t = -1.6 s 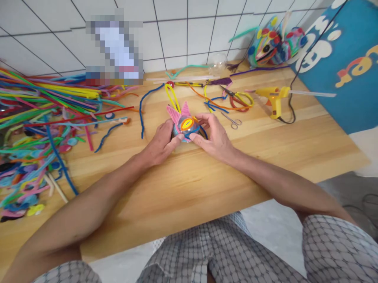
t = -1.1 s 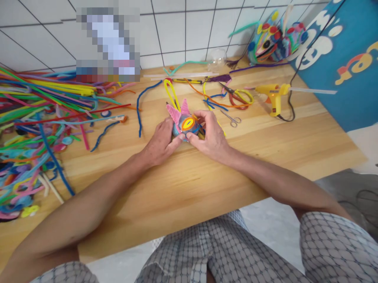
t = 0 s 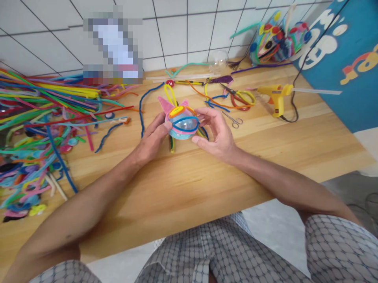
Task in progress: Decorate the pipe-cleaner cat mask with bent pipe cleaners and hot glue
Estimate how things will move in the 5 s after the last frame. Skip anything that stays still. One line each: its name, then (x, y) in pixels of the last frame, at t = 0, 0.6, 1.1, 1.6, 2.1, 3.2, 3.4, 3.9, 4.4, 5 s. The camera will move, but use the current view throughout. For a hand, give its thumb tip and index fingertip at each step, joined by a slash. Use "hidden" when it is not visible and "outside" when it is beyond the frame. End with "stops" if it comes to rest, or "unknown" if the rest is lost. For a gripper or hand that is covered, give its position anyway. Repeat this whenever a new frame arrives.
pipe-cleaner cat mask with pink ears: (182, 123) (180, 124) (178, 122) (179, 122) (184, 124) (187, 128) stops
right hand: (190, 139)/(195, 110) (193, 142)/(197, 123) (194, 141)/(197, 120) (192, 142)/(195, 120) (192, 139)/(198, 116) (189, 139)/(198, 117) (189, 138)/(197, 117) stops

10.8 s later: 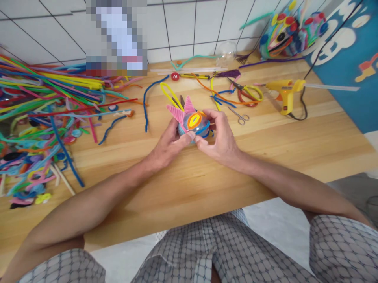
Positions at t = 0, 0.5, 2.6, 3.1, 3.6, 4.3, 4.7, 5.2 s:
left hand: (196, 134)/(194, 117) (192, 137)/(191, 117) (183, 129)/(191, 115) (182, 121)/(194, 118) unknown
right hand: (194, 139)/(201, 112) (205, 130)/(203, 112) (203, 124)/(203, 116) (206, 118)/(204, 114) (200, 130)/(203, 114) (194, 134)/(202, 119) stops

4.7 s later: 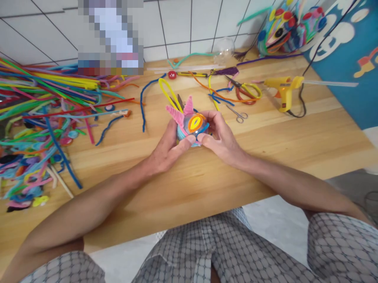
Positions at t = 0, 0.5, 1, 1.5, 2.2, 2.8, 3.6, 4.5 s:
pipe-cleaner cat mask with pink ears: (192, 127) (193, 128) (190, 126) (188, 123) (190, 125) (190, 126) (189, 124) (188, 116)
left hand: (194, 140)/(192, 119) (195, 142)/(195, 121) (192, 137)/(195, 117) (183, 125)/(194, 118) (184, 121)/(199, 116) (189, 135)/(194, 117) (188, 131)/(191, 111) (185, 130)/(182, 113)
right hand: (194, 136)/(199, 117) (194, 136)/(200, 119) (199, 128)/(201, 115) (205, 117)/(200, 114) (200, 130)/(200, 116) (198, 128)/(199, 119) (203, 125)/(201, 115) (195, 125)/(198, 114)

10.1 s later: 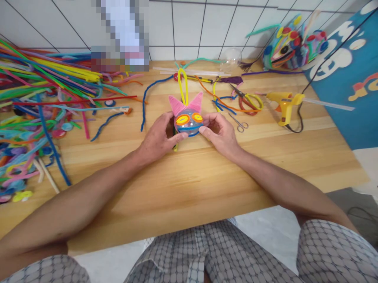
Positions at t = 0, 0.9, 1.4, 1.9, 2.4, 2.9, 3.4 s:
left hand: (189, 134)/(181, 115) (167, 117)/(169, 123) (169, 121)/(171, 129) (172, 122)/(172, 128) (182, 136)/(178, 118) (184, 133)/(177, 115) (176, 122)/(178, 117)
right hand: (197, 128)/(201, 121) (212, 118)/(212, 124) (209, 119)/(212, 127) (203, 123)/(208, 125) (197, 132)/(201, 120) (199, 131)/(202, 119) (200, 130)/(203, 120)

